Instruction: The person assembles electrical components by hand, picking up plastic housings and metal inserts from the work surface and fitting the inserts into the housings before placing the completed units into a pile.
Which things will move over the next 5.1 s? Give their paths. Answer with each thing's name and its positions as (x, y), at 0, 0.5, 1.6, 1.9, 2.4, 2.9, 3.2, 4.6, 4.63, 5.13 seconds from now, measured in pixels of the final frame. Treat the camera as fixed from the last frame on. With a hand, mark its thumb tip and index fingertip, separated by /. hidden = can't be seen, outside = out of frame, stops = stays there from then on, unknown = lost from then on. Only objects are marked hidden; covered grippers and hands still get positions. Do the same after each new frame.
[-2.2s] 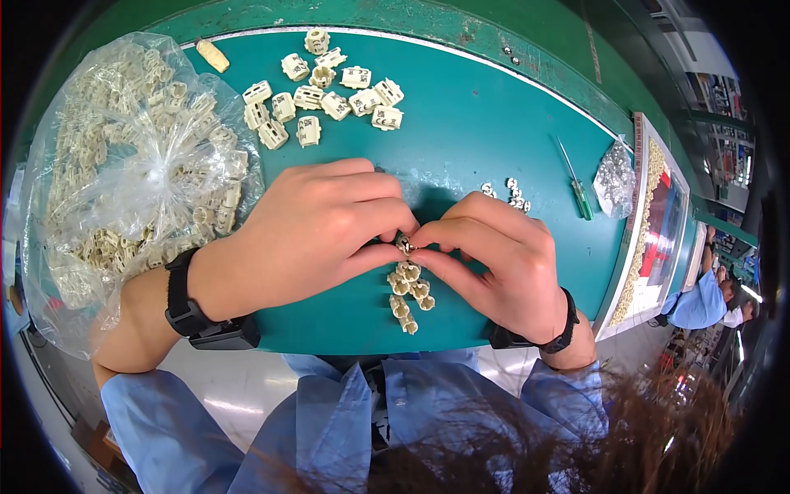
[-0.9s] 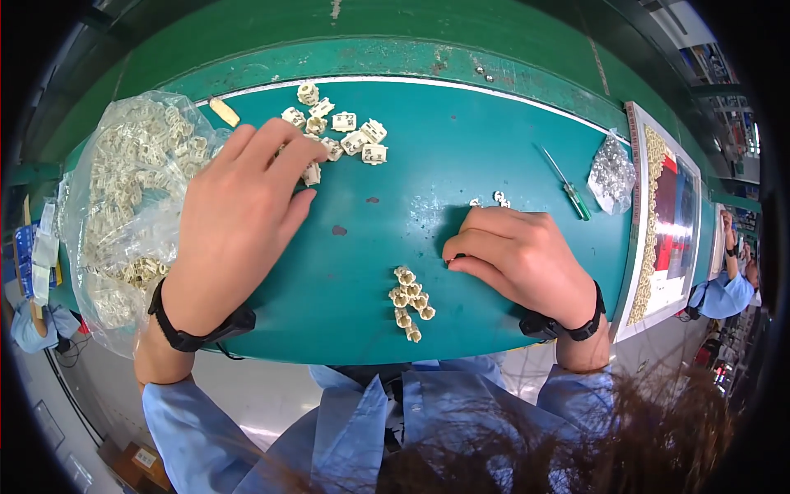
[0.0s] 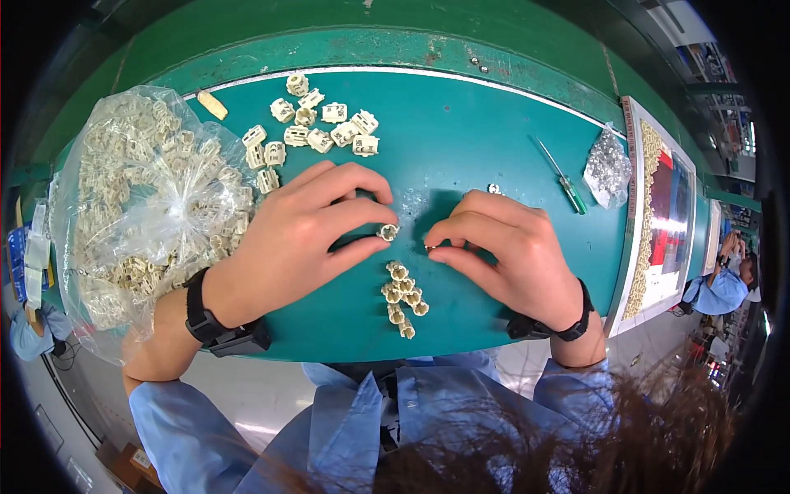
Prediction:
cream plastic housing: (388, 232) (396, 251) (395, 277) stops
cream plastic housing: (365, 144) (365, 144) (365, 144) (365, 144) (370, 146) (391, 240) (401, 252) stops
cream plastic housing: (344, 133) (344, 133) (344, 133) (344, 133) (357, 157) (369, 180) (362, 180) stops
small metal insert: (428, 247) (401, 252) hidden hidden hidden hidden hidden hidden hidden hidden
small metal insert: hidden hidden (470, 199) (468, 198) (455, 218) (440, 239) (438, 243) (398, 256) stops
left hand: (375, 247)/(389, 223) (388, 263)/(389, 243) (361, 269)/(397, 265) (355, 268)/(400, 263) (339, 179)/(367, 147) (382, 250)/(394, 231) (390, 264)/(402, 245) (385, 267)/(395, 244) stops
right hand: (436, 262)/(434, 245) (412, 264)/(410, 249) (490, 216)/(486, 200) (475, 209)/(471, 192) (472, 220)/(469, 206) (452, 254)/(447, 235) (451, 251)/(446, 235) (413, 265)/(408, 251) stops

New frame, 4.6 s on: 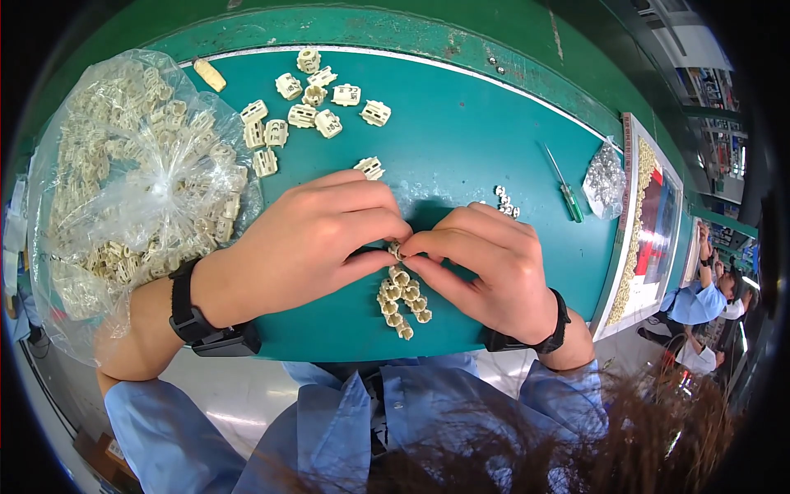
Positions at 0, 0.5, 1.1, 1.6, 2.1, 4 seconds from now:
cream plastic housing: (395, 251) (395, 251) (397, 271) (398, 269) (398, 269) hidden
cream plastic housing: (368, 169) (368, 169) (368, 169) (372, 206) (385, 240) (401, 258)
small metal insert: hidden hidden (480, 206) (459, 221) (435, 237) (407, 262)
left hand: (382, 263)/(396, 240) (382, 262)/(395, 239) (364, 269)/(394, 257) (358, 218)/(375, 194) (377, 256)/(392, 231) (391, 270)/(392, 250)
right hand: (412, 263)/(410, 248) (412, 262)/(411, 249) (493, 217)/(491, 203) (478, 239)/(469, 223) (445, 250)/(440, 230) (420, 271)/(416, 254)

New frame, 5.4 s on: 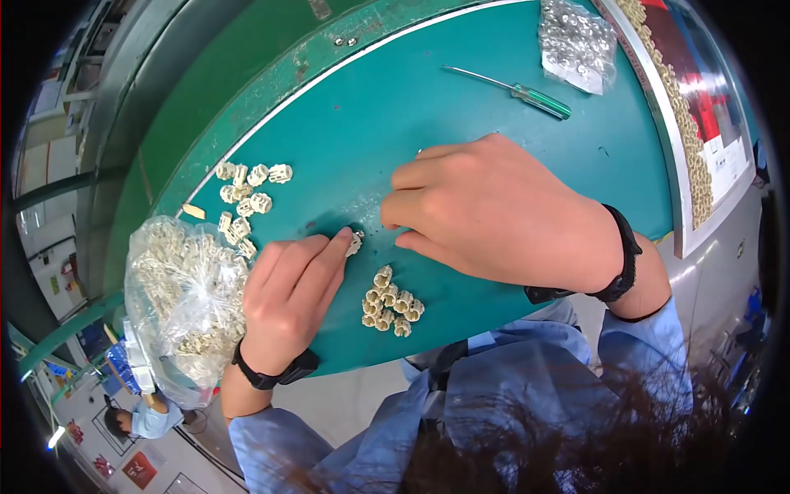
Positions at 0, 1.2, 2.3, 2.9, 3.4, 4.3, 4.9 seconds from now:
cream plastic housing: (353, 242) (378, 279) (353, 279) (352, 278) (355, 278) (358, 288) (363, 303)
small metal insert: hidden hidden (403, 237) (403, 244) (382, 273) hidden hidden
left hand: (333, 264)/(341, 240) (392, 277)/(388, 262) (380, 281)/(372, 268) (380, 287)/(363, 270) (385, 285)/(361, 270) (376, 298)/(369, 280) (366, 301)/(376, 293)
right hand: (418, 234)/(419, 219) (508, 322)/(487, 289) (423, 238)/(405, 222) (417, 248)/(401, 237) (400, 278)/(376, 268) (463, 206)/(440, 190) (506, 213)/(491, 209)

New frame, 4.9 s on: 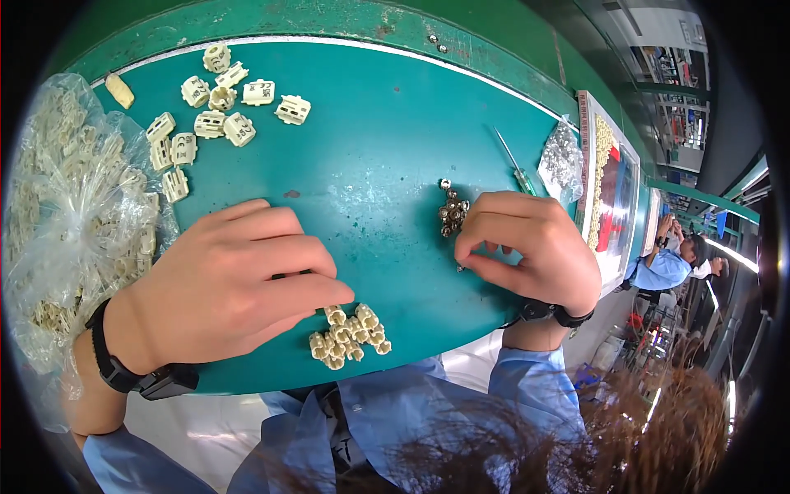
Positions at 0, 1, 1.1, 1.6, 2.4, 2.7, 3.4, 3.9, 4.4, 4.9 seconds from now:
cream plastic housing: (238, 130) hidden hidden (330, 265) (342, 272) (342, 273) (341, 282) (340, 289) stops
cream plastic housing: (293, 110) (293, 110) (293, 110) (293, 110) (293, 110) (293, 110) (293, 110) (293, 110) (299, 122) (334, 260)
small metal insert: (460, 267) (380, 259) (380, 259) (380, 260) (348, 274) (346, 276) (344, 276) hidden hidden hidden
left hand: (303, 309)/(332, 302) (217, 158)/(230, 130) (216, 155)/(234, 125) (318, 274)/(337, 256) (326, 288)/(338, 263) (326, 289)/(337, 261) unknown
right hand: (472, 260)/(466, 253) (404, 253)/(391, 237) (408, 253)/(393, 238) (400, 257)/(392, 239) (363, 285)/(364, 268) (364, 284)/(359, 267) (365, 285)/(360, 269) (415, 259)/(403, 234) (419, 331)/(413, 305) (435, 360)/(437, 352)

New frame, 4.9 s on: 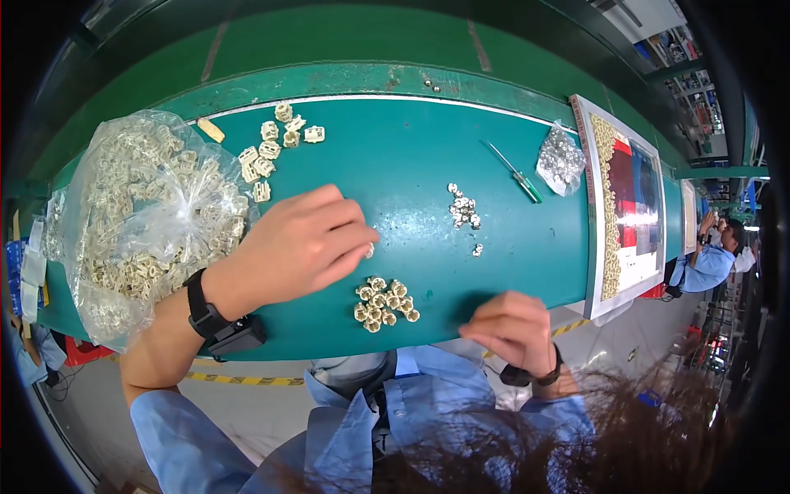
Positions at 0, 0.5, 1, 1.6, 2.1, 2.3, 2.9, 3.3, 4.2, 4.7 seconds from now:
cream plastic housing: (368, 249) (365, 251) (362, 253) (360, 255) (359, 258) (363, 256) (367, 275) (362, 269) stops
cream plastic housing: (262, 191) (262, 191) (262, 191) (262, 191) (262, 191) (262, 191) (262, 191) (262, 191) (263, 204) (297, 222)
small metal insert: hidden (403, 246) (401, 250) (367, 259) (366, 261) (370, 262) hidden hidden hidden hidden
small metal insert: hidden hidden hidden hidden hidden hidden (480, 255) (475, 254) (432, 244) (405, 239)
small metal insert: hidden hidden hidden hidden hidden hidden (480, 265) (472, 258) (433, 254) (409, 251)
left hand: (349, 255)/(366, 242) (356, 271)/(366, 255) (362, 277)/(368, 246) (364, 274)/(360, 252) (364, 276)/(360, 254) (365, 276)/(363, 253) (344, 284)/(362, 274) (334, 269)/(356, 256) (254, 225)/(258, 195) (322, 272)/(336, 253)
right hand: (463, 346)/(462, 335) (417, 256)/(410, 236) (413, 257)/(406, 242) (379, 271)/(373, 253) (380, 272)/(372, 253) (382, 272)/(374, 253) (488, 263)/(485, 247) (484, 256)/(483, 250) (410, 250)/(402, 241) (416, 246)/(409, 232)

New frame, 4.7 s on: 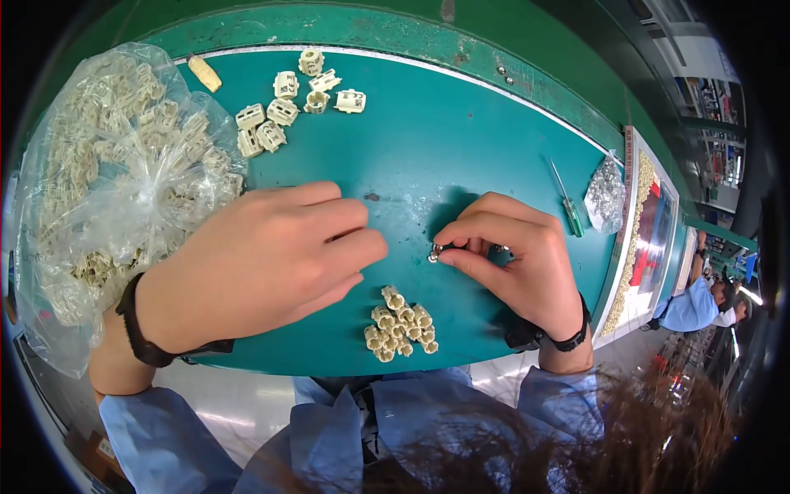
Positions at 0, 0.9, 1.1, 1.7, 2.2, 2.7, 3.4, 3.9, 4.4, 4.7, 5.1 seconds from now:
cream plastic housing: (311, 214) (391, 271) (385, 276) (385, 275) (385, 277) (384, 276) (393, 275) (394, 275) (380, 268) (355, 263) hidden
small metal insert: (437, 249) (441, 261) (437, 269) (446, 268) (453, 267) (448, 271) (405, 280) (401, 280) hidden hidden hidden
left hand: (332, 276)/(355, 258) (360, 271)/(386, 265) (369, 281)/(389, 269) (365, 284)/(383, 275) (366, 283)/(382, 276) (366, 284)/(382, 274) (377, 284)/(387, 266) (380, 287)/(388, 265) (365, 290)/(381, 266) (318, 269)/(363, 246) (336, 251)/(379, 226)
right hand: (446, 259)/(444, 243) (454, 271)/(451, 255) (448, 278)/(449, 260) (454, 282)/(449, 271) (467, 275)/(450, 249) (467, 278)/(454, 260) (418, 294)/(414, 274) (414, 291)/(411, 271) (439, 269)/(438, 249) (462, 238)/(467, 216) (454, 239)/(460, 224)

